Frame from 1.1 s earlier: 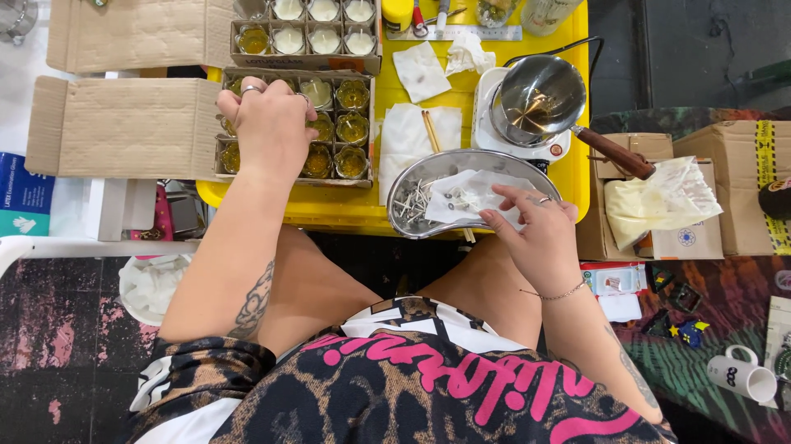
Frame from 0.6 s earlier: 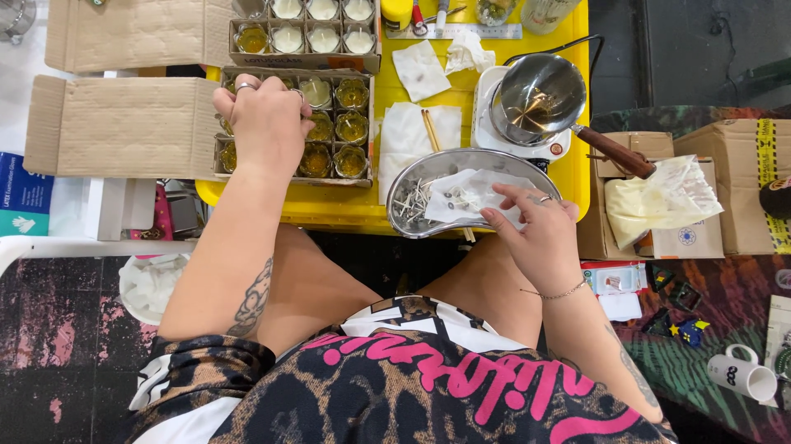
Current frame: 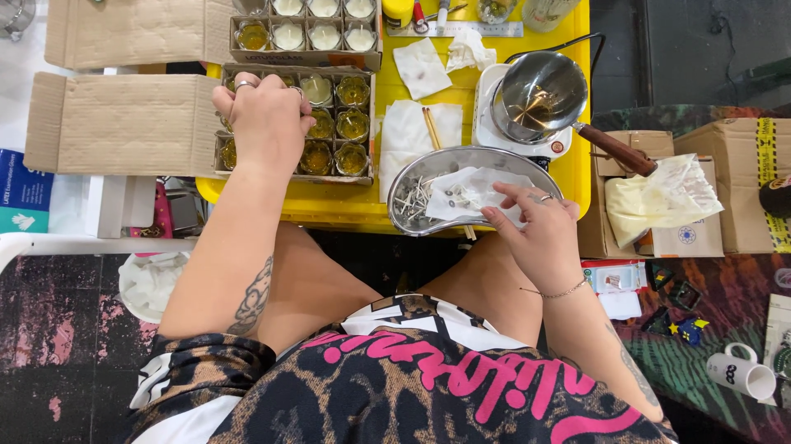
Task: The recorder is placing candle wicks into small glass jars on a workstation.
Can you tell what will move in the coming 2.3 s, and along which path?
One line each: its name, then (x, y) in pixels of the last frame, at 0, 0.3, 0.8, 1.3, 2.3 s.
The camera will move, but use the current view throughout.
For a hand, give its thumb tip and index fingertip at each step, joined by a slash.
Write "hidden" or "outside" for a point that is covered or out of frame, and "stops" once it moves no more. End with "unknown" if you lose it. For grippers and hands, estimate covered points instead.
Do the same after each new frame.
left hand: (305, 122)/(303, 119) (301, 119)/(301, 118) (323, 135)/(319, 124) (413, 192)/(416, 183) (465, 198)/(470, 186)
right hand: (484, 215)/(493, 191) (485, 215)/(495, 190) (469, 197)/(471, 188) (469, 208)/(479, 202) (479, 201)/(491, 200)

